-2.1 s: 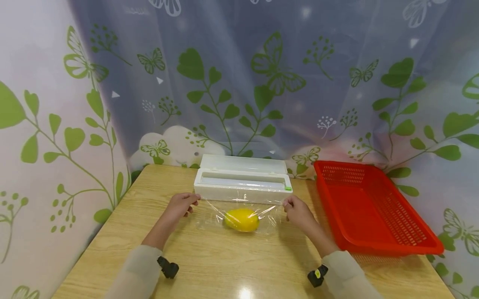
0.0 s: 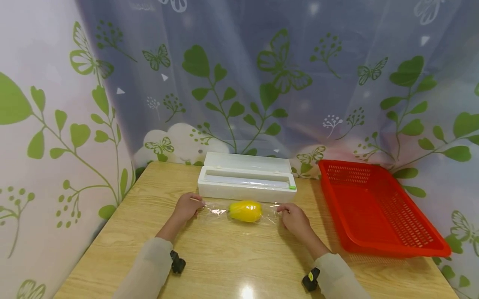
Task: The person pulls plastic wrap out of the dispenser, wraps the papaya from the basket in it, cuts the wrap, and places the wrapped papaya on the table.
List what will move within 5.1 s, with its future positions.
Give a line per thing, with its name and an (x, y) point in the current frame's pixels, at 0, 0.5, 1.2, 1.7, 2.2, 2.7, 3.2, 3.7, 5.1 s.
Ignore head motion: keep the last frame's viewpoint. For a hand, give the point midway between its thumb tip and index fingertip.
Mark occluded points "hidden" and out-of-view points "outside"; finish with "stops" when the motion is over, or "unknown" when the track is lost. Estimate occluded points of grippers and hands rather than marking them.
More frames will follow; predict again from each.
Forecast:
clear plastic wrap sheet: (242, 210) (243, 210) (242, 212) (242, 209) (243, 210) (245, 207) (245, 205) (245, 204) (248, 201)
left hand: (206, 199) (206, 199) (204, 199) (212, 200) (240, 211) (243, 208) (244, 205) (244, 204) (245, 200)
right hand: (278, 207) (278, 207) (281, 199) (282, 198) (251, 212) (250, 209) (252, 204) (253, 201) (254, 199)

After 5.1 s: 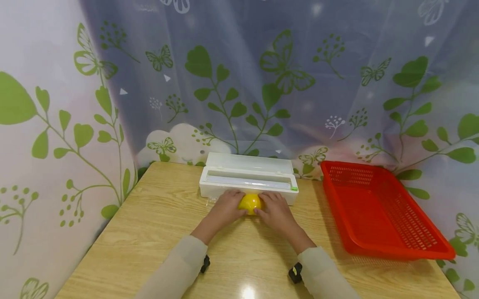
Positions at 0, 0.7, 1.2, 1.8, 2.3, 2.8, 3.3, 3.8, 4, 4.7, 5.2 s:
green cutter slider: (294, 189) (294, 189) (294, 189) (294, 189) (292, 187) (264, 185) (236, 182) (208, 180) stops
left hand: (246, 200) (247, 200) (265, 188) (290, 184) (295, 187) (295, 187) (281, 185) (216, 179) (212, 178) (209, 177) (216, 180)
right hand: (256, 199) (258, 198) (285, 184) stops

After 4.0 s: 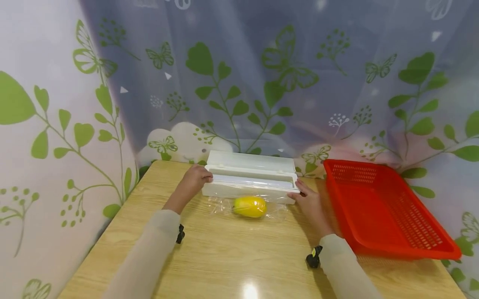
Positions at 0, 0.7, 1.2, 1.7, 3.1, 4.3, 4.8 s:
clear plastic wrap sheet: (248, 205) (248, 205) (248, 205) (248, 205) (248, 215) stops
left hand: (214, 177) (210, 176) (217, 179) (219, 181) (213, 198) (220, 206) (221, 207)
right hand: (290, 184) (290, 184) (289, 185) (287, 185) (287, 205) (277, 208) (276, 211)

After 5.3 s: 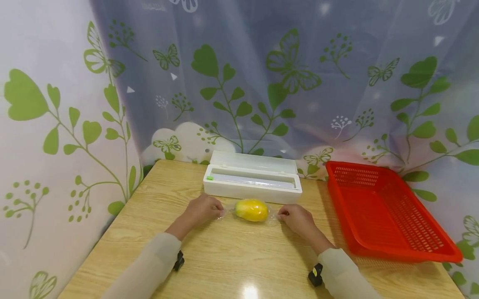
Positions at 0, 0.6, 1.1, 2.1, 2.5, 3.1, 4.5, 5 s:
yellow papaya: (251, 209) (251, 209) (251, 212) (254, 215) (257, 223) (260, 229) stops
clear plastic wrap sheet: (251, 209) (251, 209) (252, 212) (255, 217) (258, 224) (261, 231) stops
left hand: (225, 211) (226, 208) (229, 201) (248, 208) (252, 212) (259, 215) (262, 221) (262, 221)
right hand: (276, 214) (275, 214) (273, 201) (257, 203) (261, 209) (269, 220) (262, 260) (262, 255)

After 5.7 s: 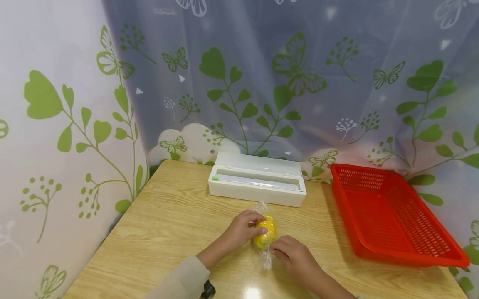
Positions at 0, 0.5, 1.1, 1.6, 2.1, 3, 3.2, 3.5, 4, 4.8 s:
right hand: (268, 247) (266, 246) (272, 238) (267, 246) (268, 232) (269, 219) stops

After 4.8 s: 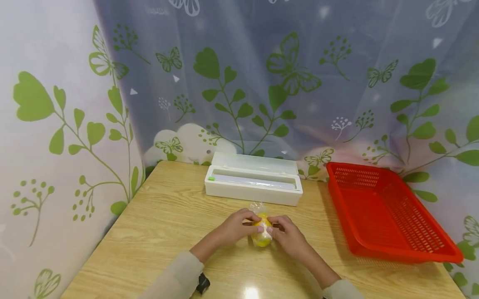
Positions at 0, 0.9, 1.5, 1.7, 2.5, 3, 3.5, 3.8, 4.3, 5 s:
clear plastic wrap sheet: (262, 228) (260, 228) (260, 229) (260, 229) (263, 229) (264, 231) (264, 237) (267, 240) (265, 245) (263, 235)
left hand: (261, 222) (260, 219) (257, 218) (257, 218) (266, 222) (262, 221) (258, 214) (264, 216) (263, 213) (262, 210)
right hand: (266, 220) (263, 220) (261, 222) (262, 224) (269, 227) (268, 222) (267, 227) (267, 227) (266, 231) (267, 237)

